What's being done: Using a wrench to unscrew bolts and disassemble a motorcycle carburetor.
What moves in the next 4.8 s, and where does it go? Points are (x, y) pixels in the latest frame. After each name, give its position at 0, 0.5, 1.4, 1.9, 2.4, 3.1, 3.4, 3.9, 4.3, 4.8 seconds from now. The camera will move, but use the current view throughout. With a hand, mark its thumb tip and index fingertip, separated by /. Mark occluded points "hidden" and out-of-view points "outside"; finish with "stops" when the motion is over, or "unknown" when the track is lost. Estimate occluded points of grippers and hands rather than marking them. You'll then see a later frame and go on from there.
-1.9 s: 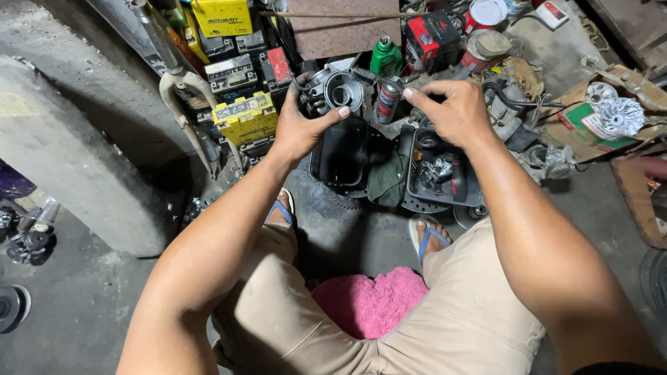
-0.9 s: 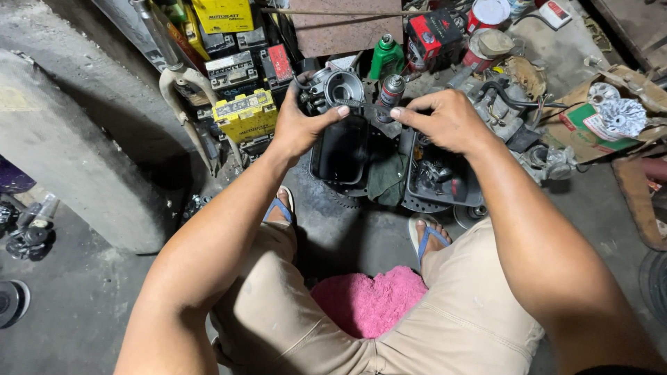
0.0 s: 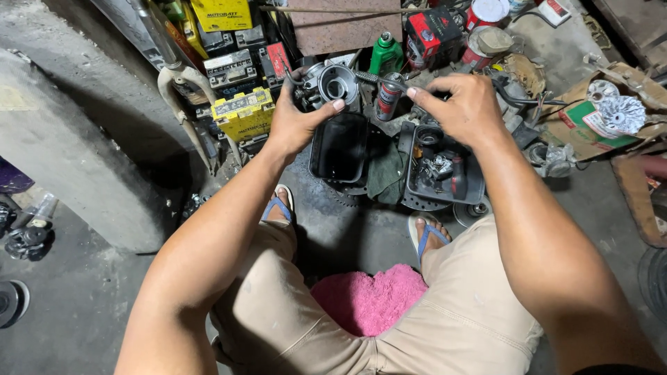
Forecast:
small gray cleaning brush: (404, 87) (396, 87) (393, 108) (400, 88) (379, 96) (389, 99) (386, 96) (381, 92) (386, 108) (391, 120)
left hand: (340, 103)/(307, 71) (349, 113)/(322, 78) (343, 107)/(316, 77) (342, 104)/(312, 75) (346, 106)/(318, 77) (343, 107)/(314, 72) (345, 106)/(308, 71) (341, 101)/(299, 70) (345, 105)/(287, 69) (355, 123)/(309, 72)
right hand: (410, 91)/(424, 88) (404, 92)/(413, 90) (399, 111)/(408, 113) (406, 92)/(415, 91) (384, 103)/(394, 102) (398, 104)/(410, 94) (396, 100)/(403, 87) (390, 100)/(398, 89) (390, 113)/(402, 105) (389, 128)/(397, 117)

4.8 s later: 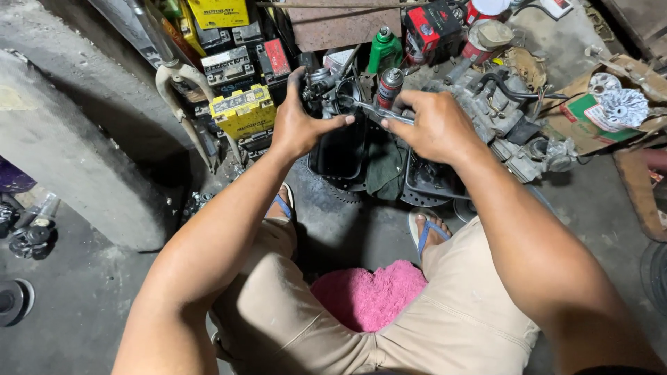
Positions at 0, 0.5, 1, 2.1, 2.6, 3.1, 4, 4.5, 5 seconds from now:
small gray cleaning brush: (388, 115) (396, 102) (390, 118) (393, 108) (386, 97) (392, 93) (395, 110) (395, 111) (389, 100)
left hand: (351, 119)/(304, 68) (348, 114)/(306, 60) (345, 111)/(296, 58) (352, 116)/(308, 62) (346, 120)/(307, 70) (347, 114)/(303, 65) (352, 122)/(311, 64) (348, 122)/(311, 62) (354, 132)/(329, 67)
right hand: (386, 123)/(394, 112) (400, 103)/(412, 98) (396, 120)/(412, 139) (398, 108)/(406, 106) (394, 102)/(402, 84) (399, 97)/(408, 86) (389, 115)/(405, 99) (397, 111)/(406, 127) (401, 103)/(404, 91)

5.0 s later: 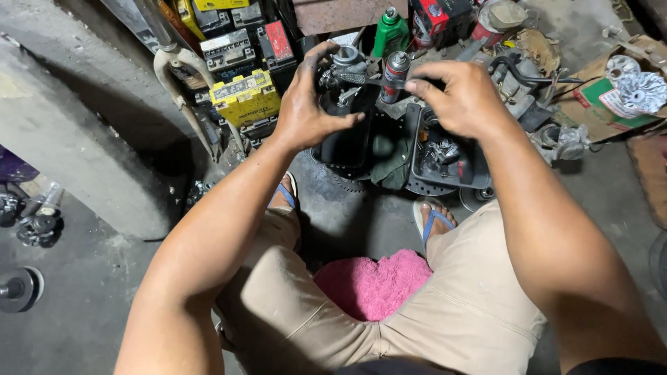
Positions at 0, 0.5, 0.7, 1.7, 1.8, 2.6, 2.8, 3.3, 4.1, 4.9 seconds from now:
silver metal carburetor: (342, 79) (346, 82) (345, 78) (342, 76) (340, 76) (326, 68) (323, 69) (312, 74) (321, 90) (316, 95)
small gray cleaning brush: (396, 83) (392, 73) (414, 56) (405, 71) (416, 64) (401, 116) (388, 126) (377, 129) (406, 78) (402, 70)
left hand: (359, 117)/(333, 49) (361, 115)/(333, 47) (358, 114)/(331, 48) (353, 112)/(325, 50) (348, 111)/(324, 51) (338, 79)/(290, 63) (331, 74)/(293, 66) (313, 69)/(302, 75) (286, 80)/(323, 90) (274, 81)/(318, 84)
right hand: (408, 87)/(411, 74) (404, 76)/(407, 67) (425, 60)/(429, 53) (413, 73)/(418, 65) (424, 62)/(432, 58) (407, 120)/(406, 111) (394, 131)/(399, 125) (382, 134)/(389, 130) (416, 89)/(418, 86) (408, 69)/(430, 65)

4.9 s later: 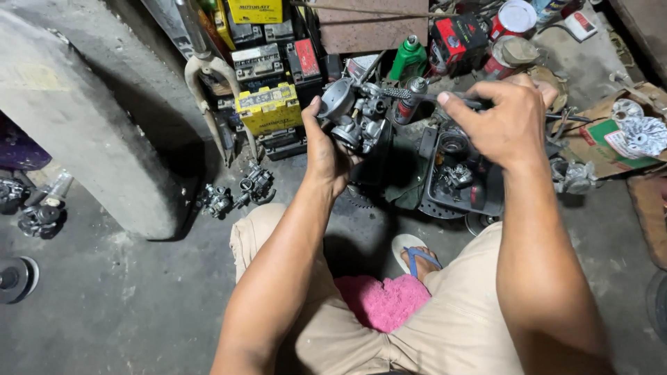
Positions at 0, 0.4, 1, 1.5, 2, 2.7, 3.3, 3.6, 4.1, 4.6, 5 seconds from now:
silver metal carburetor: (353, 115) (355, 114) (364, 115) (365, 120) (364, 121) (350, 114) (340, 110) (342, 110) (341, 107) (345, 105) (339, 107)
small gray cleaning brush: (436, 99) (426, 93) (430, 92) (433, 87) (439, 88) (432, 96) (425, 112) (405, 151) (415, 106) (400, 109) (397, 117)
left hand: (316, 99)/(355, 105) (321, 94)/(354, 105) (330, 92)/(368, 108) (330, 94)/(368, 105) (328, 96)/(361, 101) (312, 97)/(354, 104) (304, 98)/(342, 108) (304, 99)/(349, 109) (299, 97)/(345, 109) (308, 96)/(343, 110) (303, 103)/(347, 107)
right hand: (443, 99)/(462, 97) (432, 93)/(464, 82) (432, 91)/(452, 91) (439, 86)/(465, 87) (441, 87)/(468, 85) (436, 95)/(458, 94) (438, 110)/(454, 114) (408, 152)/(408, 145) (417, 105)/(433, 115) (400, 111)/(429, 115) (401, 117)/(425, 110)

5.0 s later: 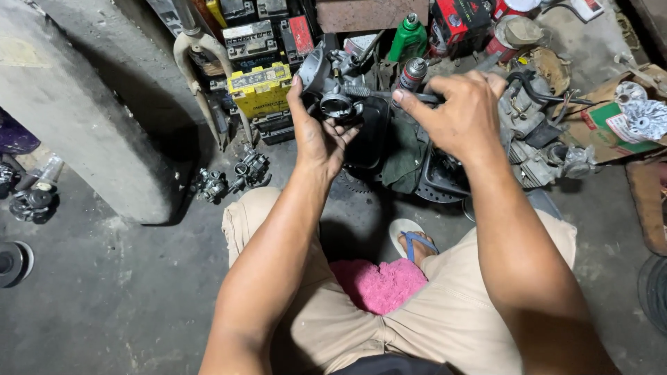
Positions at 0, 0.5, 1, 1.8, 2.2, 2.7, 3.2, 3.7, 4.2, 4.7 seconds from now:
silver metal carburetor: (333, 85) (336, 86) (339, 86) (332, 85) (336, 85) (339, 84) (352, 94) (357, 98) stops
small gray cleaning brush: (394, 96) (401, 90) (413, 77) (422, 72) (416, 77) (419, 73) (421, 74) (421, 79) (427, 73) (416, 74)
left hand: (295, 81)/(342, 86) (299, 83)/(345, 88) (296, 84)/(348, 83) (287, 83)/(349, 81) (292, 82)/(351, 78) (294, 83)/(353, 79) (307, 79)/(362, 92) (315, 76)/(358, 98) (315, 79)/(352, 116) (324, 79)/(358, 103)
right hand: (398, 95)/(424, 89) (401, 91)/(437, 89) (414, 78)/(435, 82) (424, 75)/(459, 83) (415, 79)/(439, 81) (420, 74)/(448, 79) (427, 74)/(454, 86) (426, 80)/(459, 91) (431, 74)/(469, 85) (414, 75)/(458, 96)

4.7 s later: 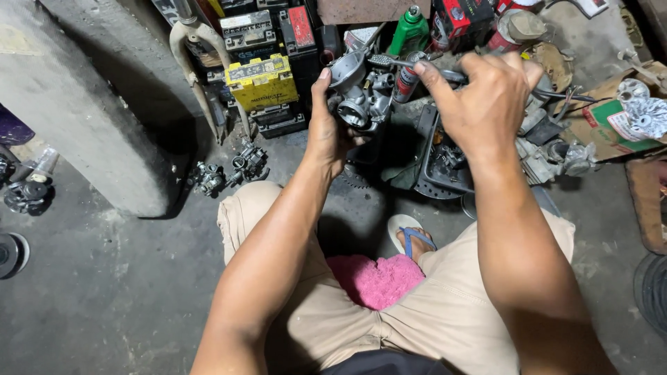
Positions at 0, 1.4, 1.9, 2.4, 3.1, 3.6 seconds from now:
small gray cleaning brush: (417, 67) (438, 66) (428, 78) (422, 83) (425, 77) (428, 75)
right hand: (415, 68)/(460, 90) (443, 68)/(465, 72) (434, 80)/(462, 73) (425, 87)/(456, 81) (430, 78)/(464, 83) (432, 77)/(472, 87)

